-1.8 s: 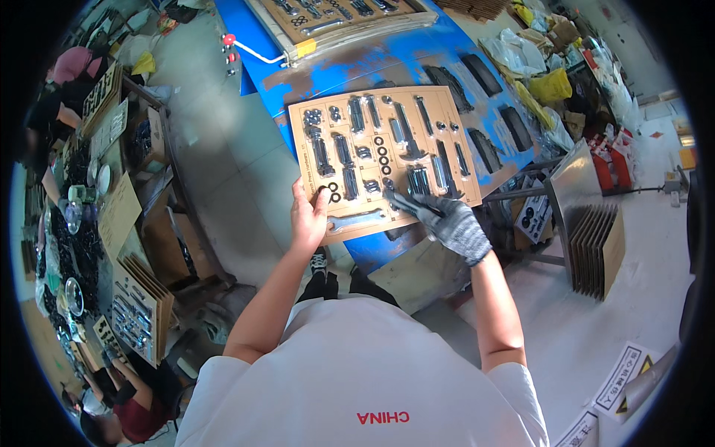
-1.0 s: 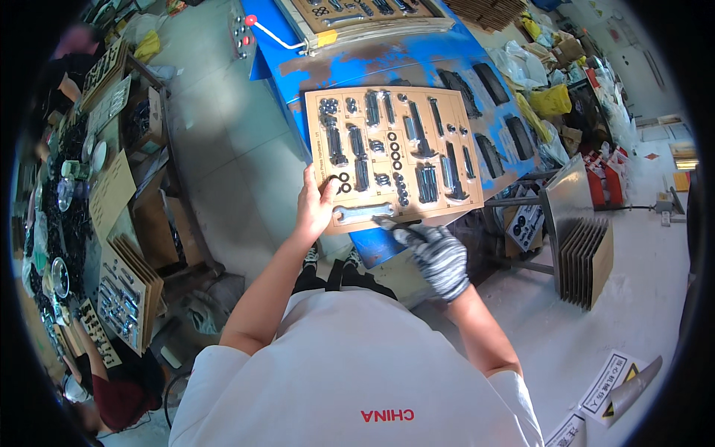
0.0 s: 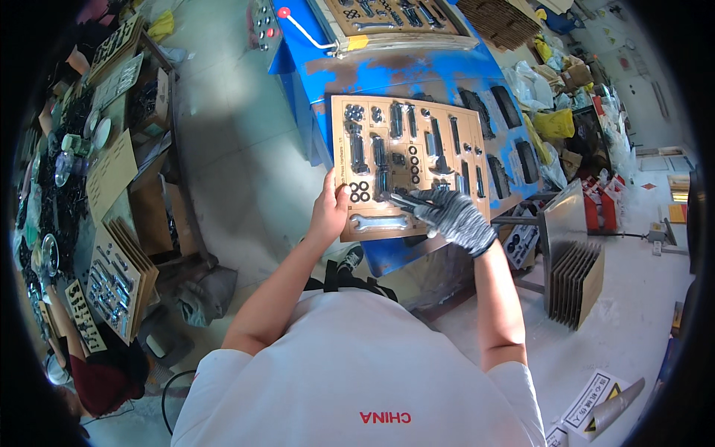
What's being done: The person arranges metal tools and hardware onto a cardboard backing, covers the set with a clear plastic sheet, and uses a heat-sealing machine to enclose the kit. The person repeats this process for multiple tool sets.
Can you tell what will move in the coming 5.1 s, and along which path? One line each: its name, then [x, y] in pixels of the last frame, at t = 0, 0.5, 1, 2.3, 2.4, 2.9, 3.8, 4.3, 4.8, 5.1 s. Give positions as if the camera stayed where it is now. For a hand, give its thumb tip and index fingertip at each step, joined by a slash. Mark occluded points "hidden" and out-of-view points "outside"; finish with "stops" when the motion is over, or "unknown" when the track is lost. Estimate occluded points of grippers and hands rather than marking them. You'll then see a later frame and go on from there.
film-sealed cardboard tool board: [408, 165] [408, 163] [407, 165] [411, 166] [411, 166] [396, 168] [112, 284] [117, 280] [106, 275] [106, 275]
black utility knife: [413, 201] [391, 176] [408, 143] [457, 175] [479, 156] [496, 159] [127, 226] [137, 224] [299, 95] [417, 72]
left hand: [345, 189]/[333, 166] [347, 190]/[336, 168] [346, 190]/[335, 168] [335, 187]/[327, 169] [335, 186]/[327, 170] [327, 187]/[318, 178] [114, 327]/[112, 323] [118, 329]/[117, 327] [151, 143]/[155, 138] outside/[305, 6]
right hand: [411, 203]/[406, 187] [403, 187]/[399, 169] [418, 145]/[417, 134] [463, 172]/[455, 162] [481, 170]/[481, 160] [487, 168]/[486, 164] [134, 243]/[137, 236] [142, 236]/[146, 226] [278, 108]/[283, 104] [395, 68]/[397, 74]

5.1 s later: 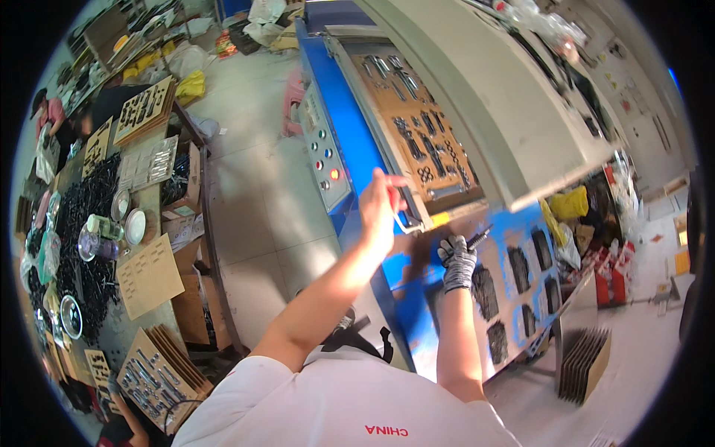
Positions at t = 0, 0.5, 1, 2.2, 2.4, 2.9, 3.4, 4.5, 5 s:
black utility knife: [477, 239] hidden hidden [527, 372] [524, 393] [537, 229] [547, 232] [469, 230] hidden
cardboard tool board with hammers and bolts: [430, 151] [430, 151] hidden [507, 316] [499, 342] [514, 336] [514, 340] [514, 334] [514, 334]
cardboard tool board with hammers and bolts: [391, 78] [391, 78] [389, 71] [486, 216] [479, 243] [482, 255] [482, 265] stops
metal clamp frame with red-knobbed lever: [440, 219] [471, 219] [471, 214] [471, 214] [471, 214] [471, 214] [471, 214] [405, 236] [364, 176]
left hand: [374, 174]/[393, 184] [390, 143]/[408, 169] [401, 107]/[407, 107] [451, 291]/[449, 299] [466, 341]/[458, 354] [425, 244]/[422, 250] [433, 264]/[428, 274] [370, 176]/[362, 188] [364, 176]/[356, 186]
right hand: [458, 234]/[458, 237] [475, 213]/[475, 215] [481, 228]/[480, 228] [509, 370]/[514, 370] [505, 396]/[509, 395] [534, 235]/[538, 234] [536, 238]/[537, 237] [468, 226]/[467, 219] [485, 228]/[484, 218]

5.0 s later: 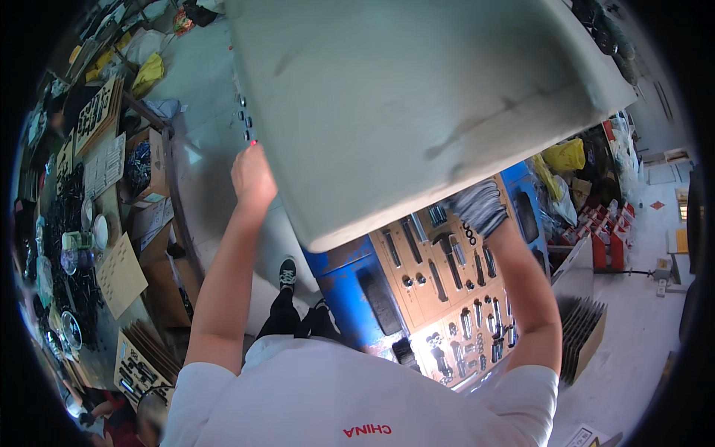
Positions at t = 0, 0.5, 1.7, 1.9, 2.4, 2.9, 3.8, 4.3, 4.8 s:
cardboard tool board with wrench and hammers: hidden hidden [92, 117] [92, 117] [92, 117] [92, 117] [91, 116] [91, 102] [136, 61]
metal clamp frame with red-knobbed lever: [256, 145] [295, 203] [190, 80] stops
left hand: [270, 142]/[265, 154] [278, 138]/[274, 157] [239, 204]/[241, 199] [188, 286]/[191, 281] [146, 276]/[149, 271] [101, 169]/[105, 165] [103, 142]/[107, 141] [88, 143]/[93, 144] [116, 97]/[121, 99]
right hand: [440, 189]/[441, 176] [487, 180]/[482, 178] [307, 243]/[306, 235] [226, 221]/[224, 218] [131, 213]/[131, 213] [112, 96]/[110, 98] [102, 96]/[105, 98] [120, 71]/[121, 74] [195, 41]/[197, 44]

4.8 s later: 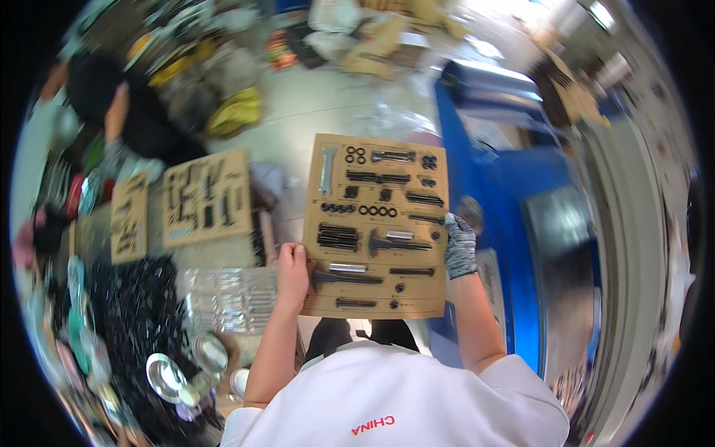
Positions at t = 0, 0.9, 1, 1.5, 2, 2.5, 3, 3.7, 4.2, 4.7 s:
cardboard tool board with wrench and hammers: [377, 226] [527, 278] [526, 278] [528, 275] [541, 317] [538, 354] [521, 341] [553, 338] stops
cardboard tool board with wrench and hammers: hidden hidden hidden hidden [482, 223] [482, 223] [482, 223] [520, 231] [532, 224] [540, 240]
left hand: [300, 246]/[305, 249] [527, 218]/[522, 217] [533, 215]/[528, 213] [538, 211]/[534, 206] [562, 255]/[556, 255] [552, 324]/[551, 314] [524, 316]/[516, 317] [515, 232]/[504, 206] [511, 214]/[510, 196] [525, 224]/[524, 201]
right hand: [449, 216]/[445, 216] [555, 300]/[552, 301] [557, 300]/[553, 302] [557, 302]/[553, 305] [562, 344]/[558, 344] [553, 380]/[549, 379] [554, 369]/[551, 370] [526, 401]/[528, 397] [533, 389]/[538, 387] [540, 385]/[545, 382]

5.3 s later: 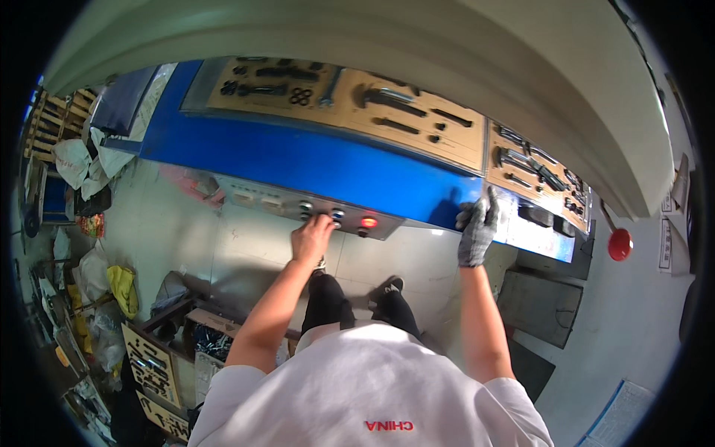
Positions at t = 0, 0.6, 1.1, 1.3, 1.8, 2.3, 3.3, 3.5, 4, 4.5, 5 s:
black utility knife: hidden [555, 179] [555, 179] [555, 179] [555, 179] [538, 198] [572, 179] [573, 145] [582, 130] [495, 216] [501, 188]
cardboard tool board with hammers and bolts: [574, 199] [574, 199] [568, 177] [572, 171] [558, 129] [567, 138] [537, 115] stops
cardboard tool board with hammers and bolts: [526, 168] [526, 168] [515, 138] [517, 144] [551, 202] [545, 214] [538, 205] stops
clear plastic film strip: hidden hidden hidden hidden hidden [562, 242] [605, 230] [623, 228] hidden hidden hidden
long clear plastic film strip: hidden hidden hidden hidden hidden hidden hidden hidden hidden [500, 147] [500, 209]
left hand: [334, 227]/[326, 221] [478, 190]/[468, 184] [441, 182]/[436, 181] [454, 208]/[443, 208] [553, 280]/[552, 278] [562, 267]/[557, 262] [604, 250]/[602, 244] [622, 244]/[622, 241] [544, 271]/[532, 276] [495, 252]/[481, 248] [499, 234]/[493, 237]
right hand: [483, 202]/[489, 188] [569, 285]/[569, 278] [584, 195]/[583, 193] [584, 183]/[582, 185] [554, 95]/[550, 88] [562, 200]/[555, 199] [582, 182]/[577, 174] [580, 144]/[574, 140] [589, 133]/[582, 129] [531, 210]/[521, 205] [527, 176]/[519, 175]

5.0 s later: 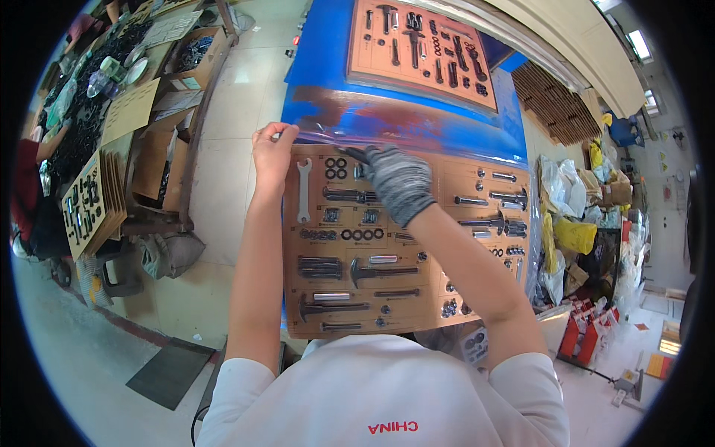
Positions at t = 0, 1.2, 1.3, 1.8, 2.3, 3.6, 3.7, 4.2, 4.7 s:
black utility knife: [354, 154] [517, 182] [515, 181] [495, 198] [464, 223] [449, 297] [459, 264] [520, 235] [528, 237]
cardboard tool board with hammers and bolts: [486, 229] [486, 229] [486, 229] [486, 229] [486, 229] [500, 259] [506, 273] [520, 199] hidden
cardboard tool board with hammers and bolts: [355, 240] [355, 240] [355, 240] [355, 240] [355, 240] [321, 207] [318, 195] [472, 237] [476, 239]
long clear plastic film strip: [324, 135] [525, 160] [518, 159] [582, 217] hidden hidden hidden hidden hidden
left hand: [293, 127]/[290, 131] [527, 163]/[520, 150] [521, 166]/[512, 154] [590, 192]/[596, 187] [430, 209]/[421, 182] [259, 171]/[249, 160] [284, 151]/[274, 141] [420, 222]/[411, 216] [420, 216]/[415, 206]
right hand: [376, 164]/[374, 156] [527, 193]/[526, 181] [526, 191]/[524, 180] [510, 340]/[507, 326] [478, 244]/[483, 214] [463, 331]/[464, 323] [484, 311]/[480, 301] [527, 247]/[522, 246] [530, 251]/[524, 251]

